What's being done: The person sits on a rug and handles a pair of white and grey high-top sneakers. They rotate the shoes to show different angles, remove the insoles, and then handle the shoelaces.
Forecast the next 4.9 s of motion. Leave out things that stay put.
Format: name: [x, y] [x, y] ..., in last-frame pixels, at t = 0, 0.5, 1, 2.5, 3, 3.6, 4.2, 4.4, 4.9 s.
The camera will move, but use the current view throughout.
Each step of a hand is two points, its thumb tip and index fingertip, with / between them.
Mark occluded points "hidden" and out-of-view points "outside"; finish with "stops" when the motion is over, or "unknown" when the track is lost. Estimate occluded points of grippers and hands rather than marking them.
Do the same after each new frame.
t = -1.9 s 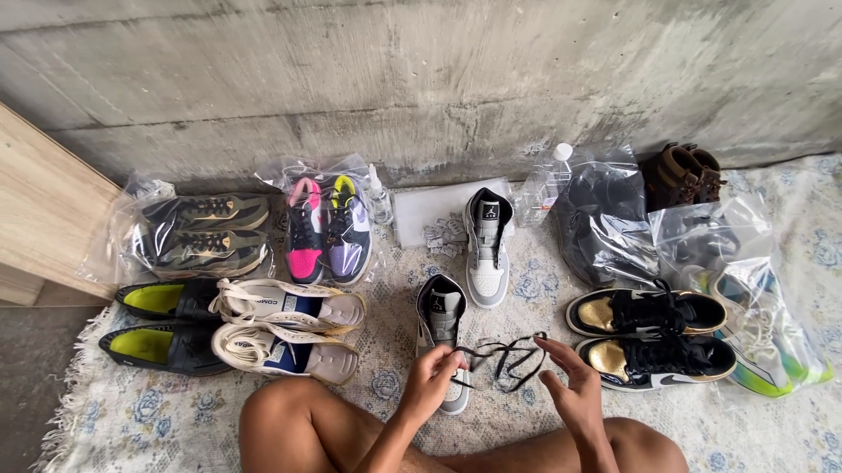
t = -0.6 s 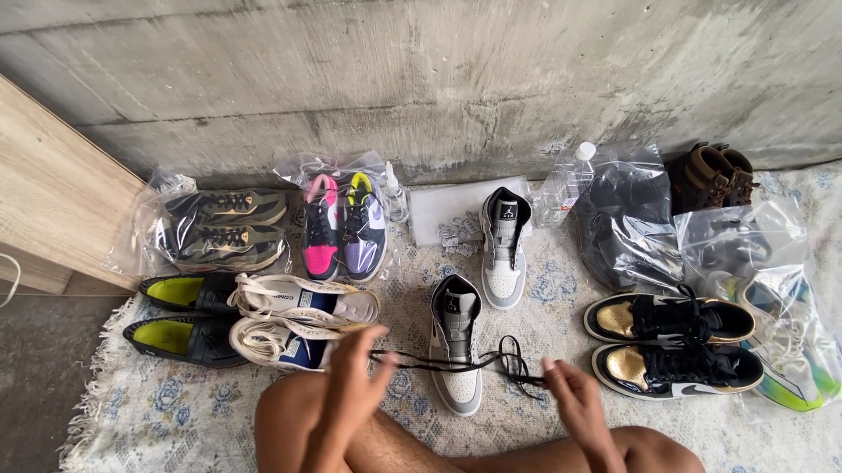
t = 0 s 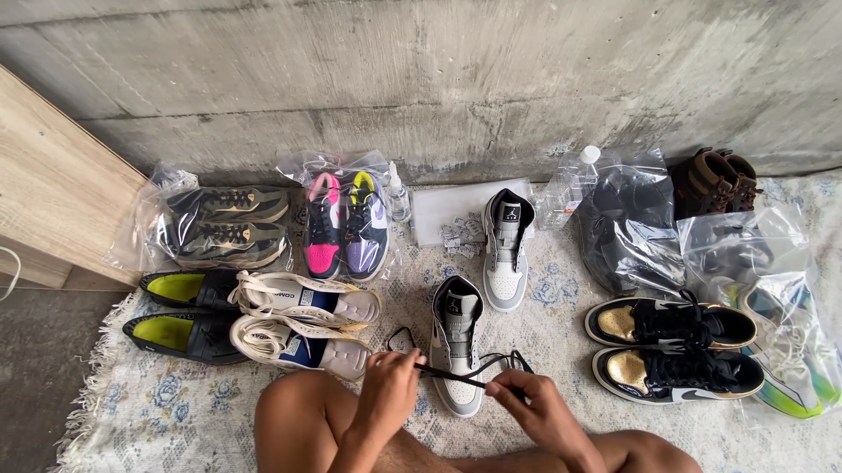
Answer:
black shoelace: [458, 376] [467, 371] [438, 381] [432, 370] [458, 362] [474, 364] [449, 349] [455, 358] [474, 371]
left hand: [415, 368]/[421, 351] [369, 359]/[367, 355] [490, 421]/[491, 421] [215, 365]/[220, 394] [400, 365]/[393, 339] [449, 353]/[452, 339] [346, 317]/[348, 297] [370, 331]/[369, 312] [468, 374]/[473, 360]
right hand: [489, 394]/[488, 402] [598, 395]/[600, 409] [488, 428]/[487, 432] [575, 370]/[583, 378] [535, 384]/[537, 390] [515, 386]/[517, 392] [544, 380]/[550, 390] [545, 383]/[554, 377] [473, 396]/[471, 373]

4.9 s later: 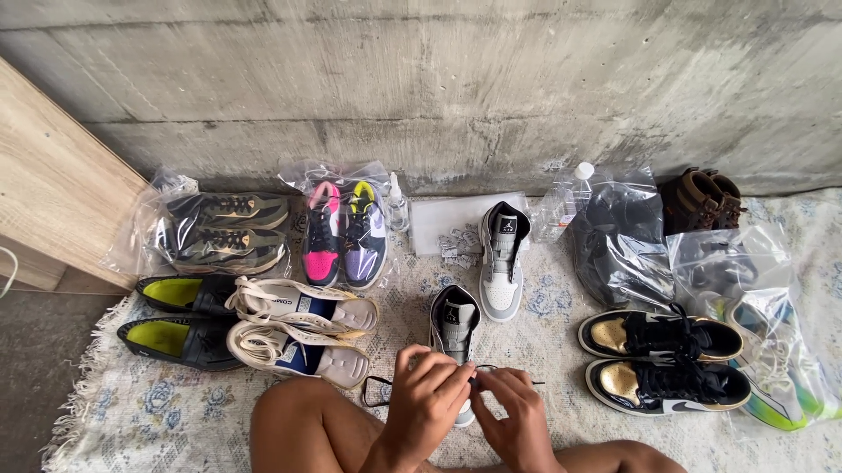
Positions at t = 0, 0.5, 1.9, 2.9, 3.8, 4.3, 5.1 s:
black shoelace: [474, 376] [467, 354] [475, 361] [485, 389] [487, 403] [493, 389] [497, 385]
left hand: [468, 378]/[473, 365] [399, 332]/[402, 319] [407, 340]/[408, 330] [472, 379]/[474, 369] [452, 384]/[455, 375] [464, 407]/[468, 407] [476, 399]/[485, 391]
right hand: [473, 400]/[470, 377] [531, 375]/[528, 365] [533, 373]/[533, 367] [492, 395]/[491, 382] [477, 431]/[480, 370] [468, 421]/[473, 418] [470, 412]/[467, 411]

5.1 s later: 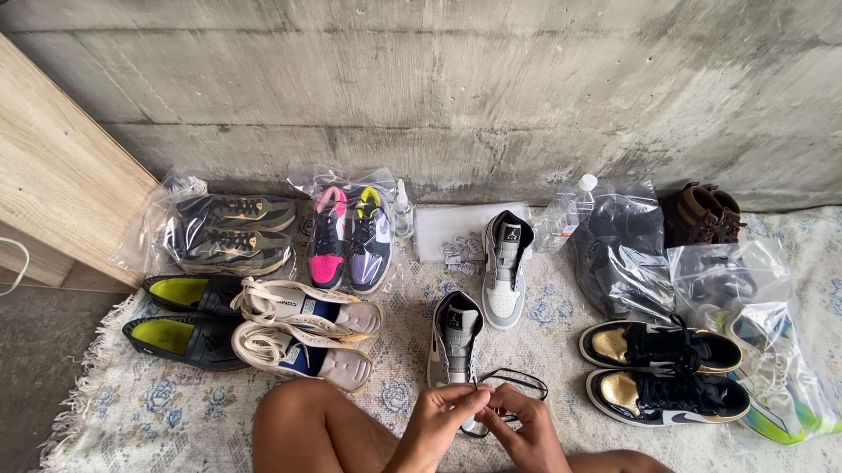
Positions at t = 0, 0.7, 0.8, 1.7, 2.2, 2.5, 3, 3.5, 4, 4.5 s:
black shoelace: [504, 389] [446, 377] [450, 375] [499, 389] [484, 396] [464, 374] [478, 385] [478, 406] [470, 398] [457, 392]
left hand: [483, 402]/[492, 394] [331, 318]/[338, 314] [317, 316]/[322, 310] [470, 404]/[472, 403] [454, 385]/[455, 384] [383, 346]/[382, 337] [393, 370]/[386, 341] [483, 415]/[471, 430] [434, 385]/[435, 391] [389, 373]/[381, 367]
right hand: [477, 414]/[474, 413] [509, 421]/[509, 435] [534, 420]/[527, 433] [488, 412]/[484, 415] [489, 416]/[484, 417] [539, 410]/[524, 412] [568, 417]/[564, 435] [484, 431]/[484, 439] [513, 418]/[506, 425] [565, 410]/[557, 419]

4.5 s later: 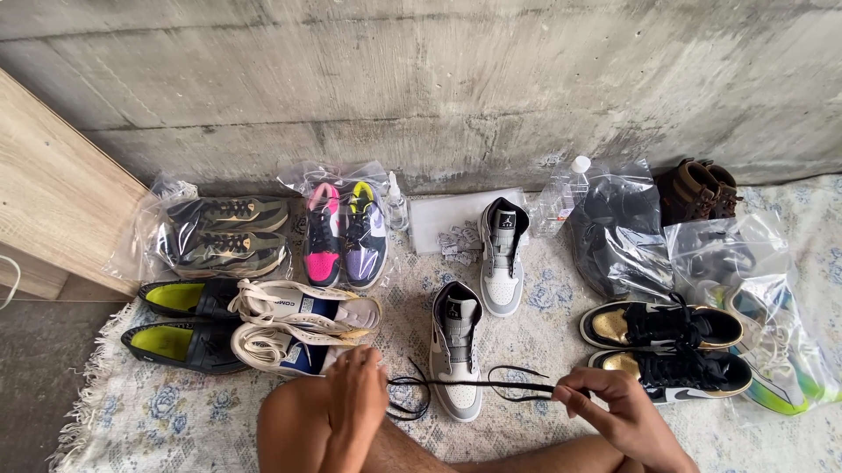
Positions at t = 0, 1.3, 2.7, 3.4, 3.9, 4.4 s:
black shoelace: [454, 384] [453, 389] [431, 378] [406, 394] [393, 400] [388, 398]
left hand: [386, 368]/[377, 363] [419, 369]/[416, 354] [399, 367]/[402, 368] [494, 420]/[496, 401] [479, 437]/[475, 442] [468, 411]/[465, 417]
right hand: [560, 396]/[554, 406] [535, 406]/[533, 408] [543, 405]/[540, 407] [491, 425]/[499, 429] [475, 447]/[487, 447] [486, 423]/[476, 418]

